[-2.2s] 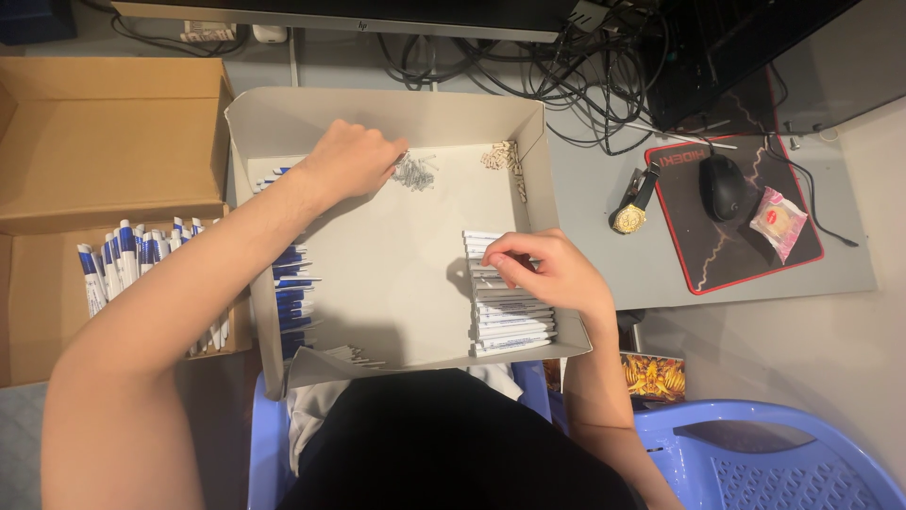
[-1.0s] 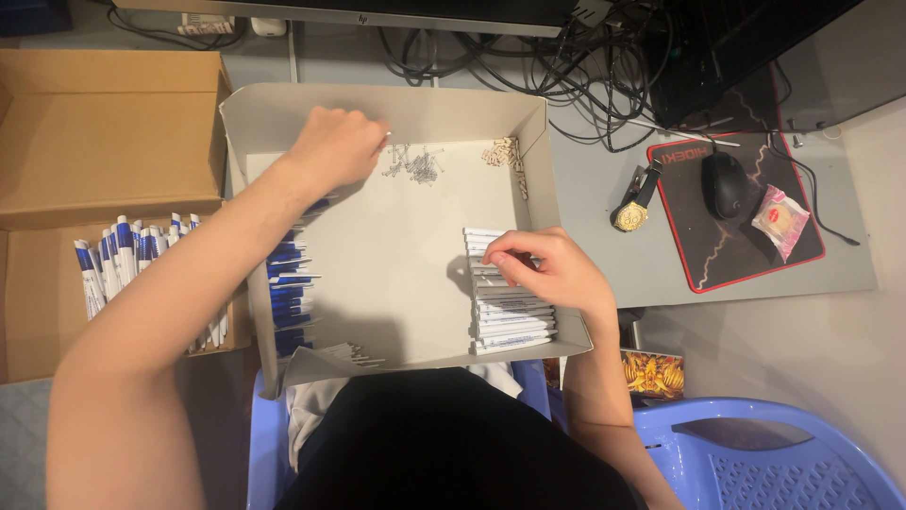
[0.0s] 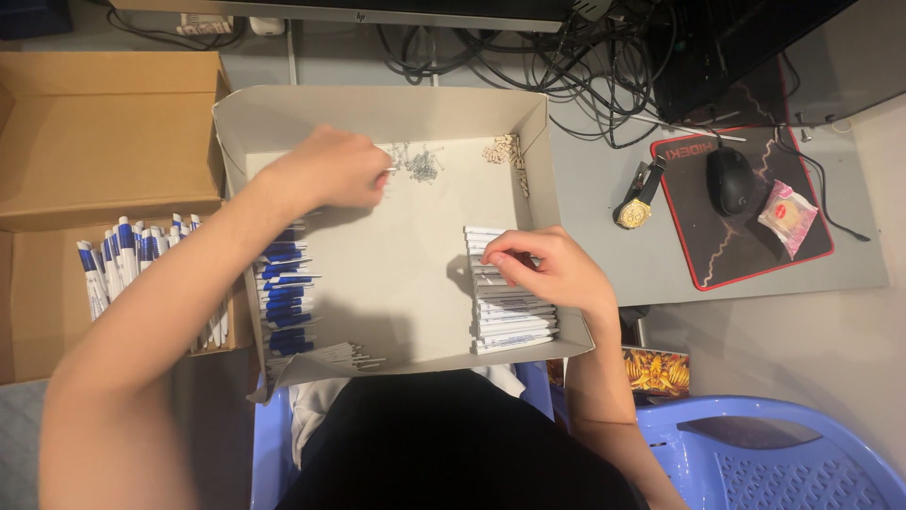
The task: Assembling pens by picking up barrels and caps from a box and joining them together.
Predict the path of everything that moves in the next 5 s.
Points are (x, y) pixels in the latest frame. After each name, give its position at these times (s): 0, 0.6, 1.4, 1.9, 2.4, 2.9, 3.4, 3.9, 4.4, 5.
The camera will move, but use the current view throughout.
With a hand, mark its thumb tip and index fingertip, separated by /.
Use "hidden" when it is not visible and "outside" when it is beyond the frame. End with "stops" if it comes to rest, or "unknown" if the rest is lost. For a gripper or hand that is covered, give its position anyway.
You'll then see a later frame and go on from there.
thin white ink refill: (388, 170) (480, 261) (478, 258) (458, 243) (462, 249) (466, 254) (471, 256) (474, 249) (472, 193) (482, 205)
small metal spring: hidden hidden hidden (496, 243) (490, 249) (486, 252) (483, 256) (485, 251) (481, 193) (491, 205)
left hand: (374, 188)/(368, 187) (460, 260)/(461, 253) (464, 265)/(460, 254) (431, 247)/(427, 251) (440, 252)/(429, 257) (444, 255)/(430, 260) (454, 258)/(439, 263) (457, 249)/(455, 251) (454, 213)/(455, 201) (457, 225)/(467, 214)
right hand: (496, 254)/(484, 266) (493, 266)/(483, 263) (499, 259)/(488, 254) (503, 248)/(494, 245) (500, 249)/(490, 249) (498, 252)/(488, 252) (497, 256)/(483, 255) (497, 254)/(480, 246) (497, 254)/(479, 250) (498, 255)/(482, 253)

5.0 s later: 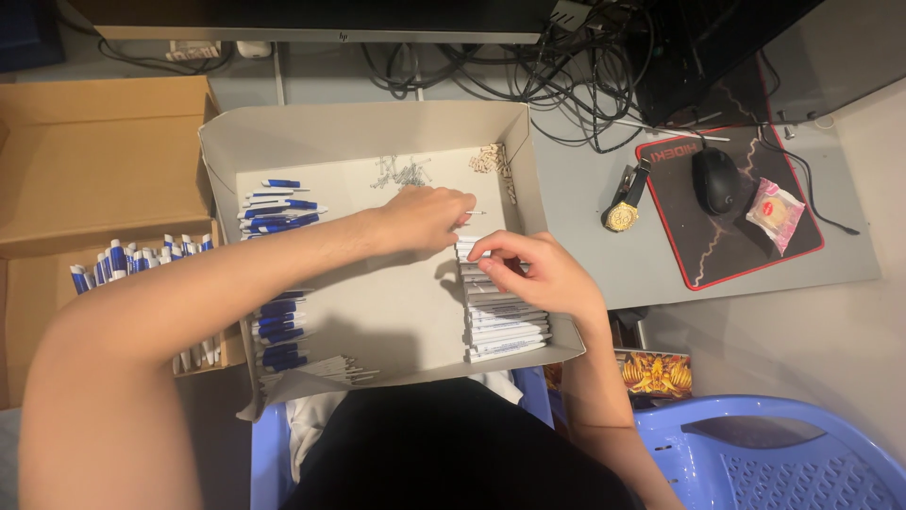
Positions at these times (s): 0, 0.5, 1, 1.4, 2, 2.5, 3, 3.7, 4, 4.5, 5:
white pen barrel: (474, 238) (476, 239) (469, 185) (425, 212) (446, 265) (448, 236) (445, 240) (417, 267) (402, 277) (393, 286) (397, 279)
thin white ink refill: (471, 214) (473, 211) (443, 145) (379, 168) (406, 210) (402, 221) (402, 229) hidden hidden hidden hidden
small metal spring: (480, 214) (483, 211) (453, 143) (389, 166) (420, 207) (411, 223) hidden hidden hidden hidden hidden
left hand: (448, 235)/(457, 223) (449, 244)/(459, 231) (428, 188)/(433, 170) (372, 216)/(364, 195) (417, 260)/(385, 228) (391, 227)/(368, 236) (393, 234)/(376, 239) (397, 255)/(379, 258) (390, 268)/(377, 267) (393, 278)/(394, 273) (406, 281)/(408, 280)
right hand: (487, 263)/(470, 262) (487, 263)/(470, 263) (488, 261)/(468, 249) (485, 257)/(472, 207) (483, 266)/(470, 267) (495, 246)/(481, 258) (492, 250)/(479, 259) (487, 250)/(468, 251) (492, 187)/(478, 186) (472, 157)/(480, 147) (480, 155)/(482, 153)

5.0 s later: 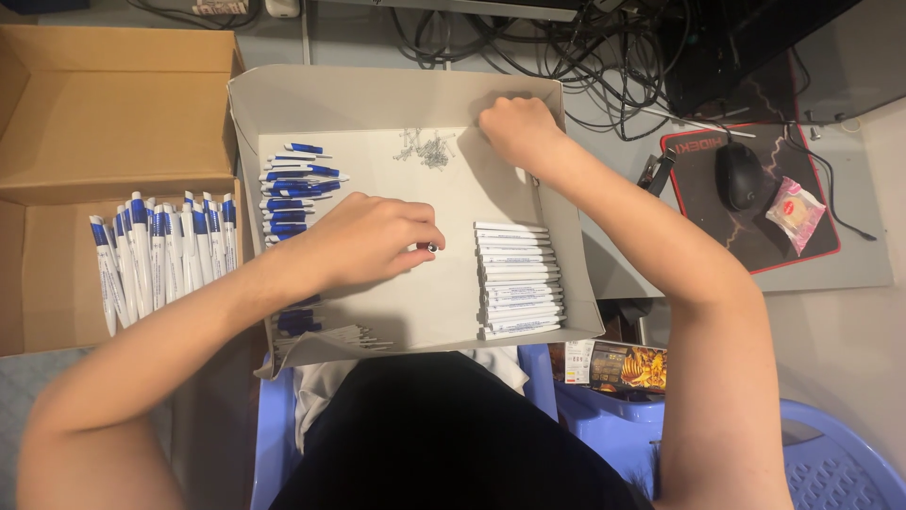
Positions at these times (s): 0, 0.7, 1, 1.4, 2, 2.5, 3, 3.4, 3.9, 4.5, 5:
white pen barrel: (425, 246) (429, 245) (428, 245) (433, 241) (423, 245) (422, 240) (430, 252) (443, 250) (442, 246) (490, 185) (500, 206)
blue pen cap: (304, 147) (304, 147) (304, 147) (304, 147) (304, 147) (304, 147) hidden hidden hidden (335, 108) (410, 188)
left hand: (428, 253)/(429, 253) (431, 250)/(438, 249) (429, 253)/(434, 254) (422, 249)/(418, 262) (416, 248)/(417, 265) (418, 250)/(419, 263) (297, 143)/(297, 141) (291, 137)/(295, 147) (290, 139)/(294, 148) (314, 113)/(319, 95) (393, 189)/(405, 181)
right hand: (503, 135)/(505, 134) (470, 165)/(457, 164) (462, 201)/(447, 206) (450, 237)/(442, 239) (441, 245)/(434, 250) (438, 245)/(425, 246) (437, 251)/(417, 253) (439, 256)/(420, 255) (437, 254)/(423, 252) (477, 187)/(456, 174) (483, 202)/(461, 190)

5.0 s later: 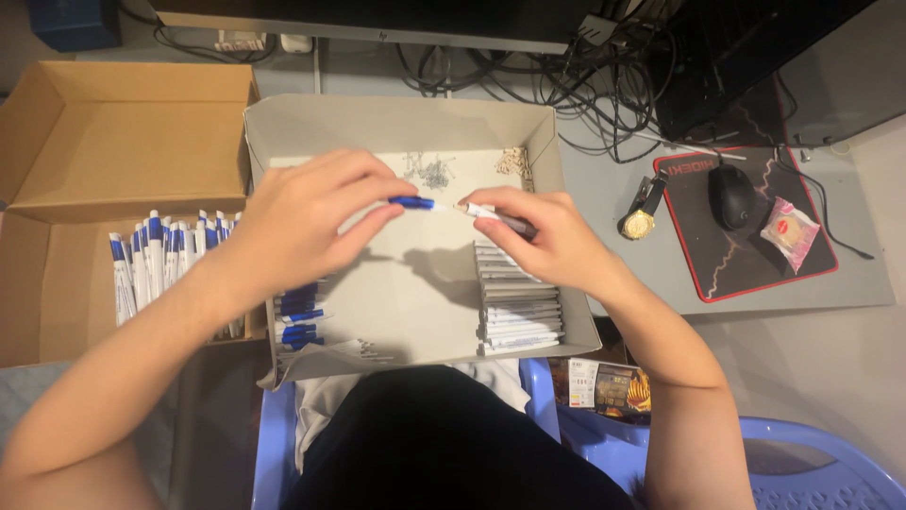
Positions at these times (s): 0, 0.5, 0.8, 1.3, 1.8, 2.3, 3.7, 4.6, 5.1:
white pen barrel: (498, 221) (491, 224) (486, 230) (476, 247) (474, 260) (446, 273) (452, 273) (453, 272) (458, 268)
blue pen cap: (413, 203) (428, 214) (433, 222) (426, 246) (415, 258) (380, 273) (390, 274) stops
left hand: (397, 204)/(409, 197) (415, 213)/(423, 211) (421, 222)/(428, 219) (426, 252)/(441, 239) (415, 264)/(433, 255) (378, 283)/(398, 269) (397, 286)/(411, 273) stops
right hand: (482, 217)/(461, 206) (472, 224)/(451, 214) (471, 233)/(448, 222) (462, 254)/(456, 242) (472, 274)/(456, 252) (495, 282)/(481, 273) (492, 270)/(500, 291) (495, 265)/(515, 296) (500, 272)/(484, 259)

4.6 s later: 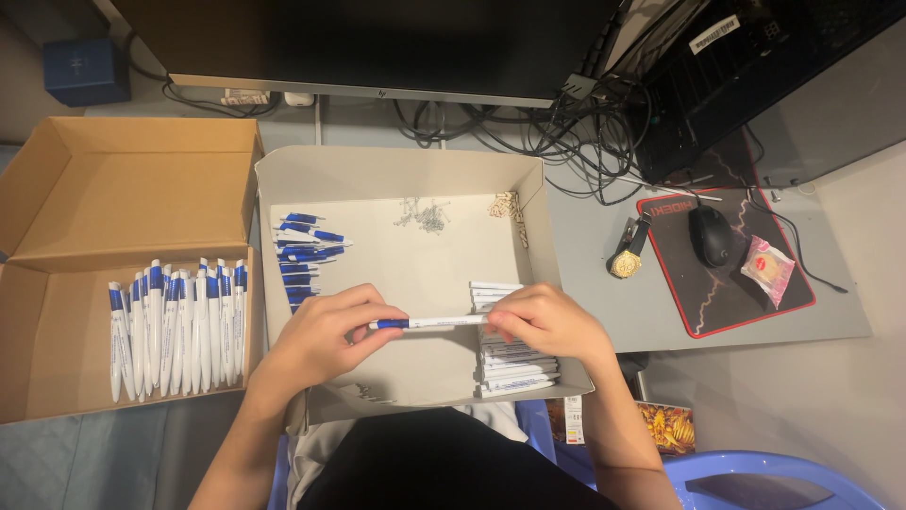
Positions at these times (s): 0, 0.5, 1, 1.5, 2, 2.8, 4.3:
right hand: (489, 313)/(510, 341) (494, 317)/(479, 305) (493, 316)/(478, 312) (491, 315)/(484, 320) (488, 312)/(502, 337) (494, 319)/(486, 310) (494, 319)/(483, 309)

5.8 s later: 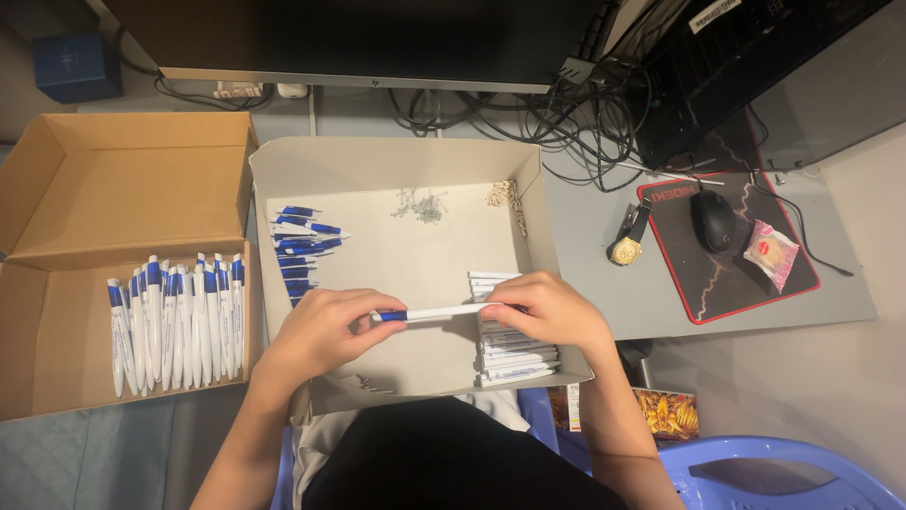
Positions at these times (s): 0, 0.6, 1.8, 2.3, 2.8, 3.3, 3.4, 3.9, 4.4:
white pen barrel: (449, 310) (449, 311) (446, 312) (446, 311) (238, 305) (165, 293) (168, 293) (174, 315) hidden
blue pen cap: (389, 316) (391, 316) (388, 318) (389, 312) (217, 251) (167, 251) (169, 253) (172, 266) hidden
left hand: (395, 325)/(402, 312) (395, 325)/(404, 312) (393, 328)/(402, 315) (393, 322)/(404, 310) (235, 269)/(209, 241) (175, 254)/(172, 233) (180, 260)/(174, 237) (190, 270)/(174, 254) (205, 259)/(174, 230)

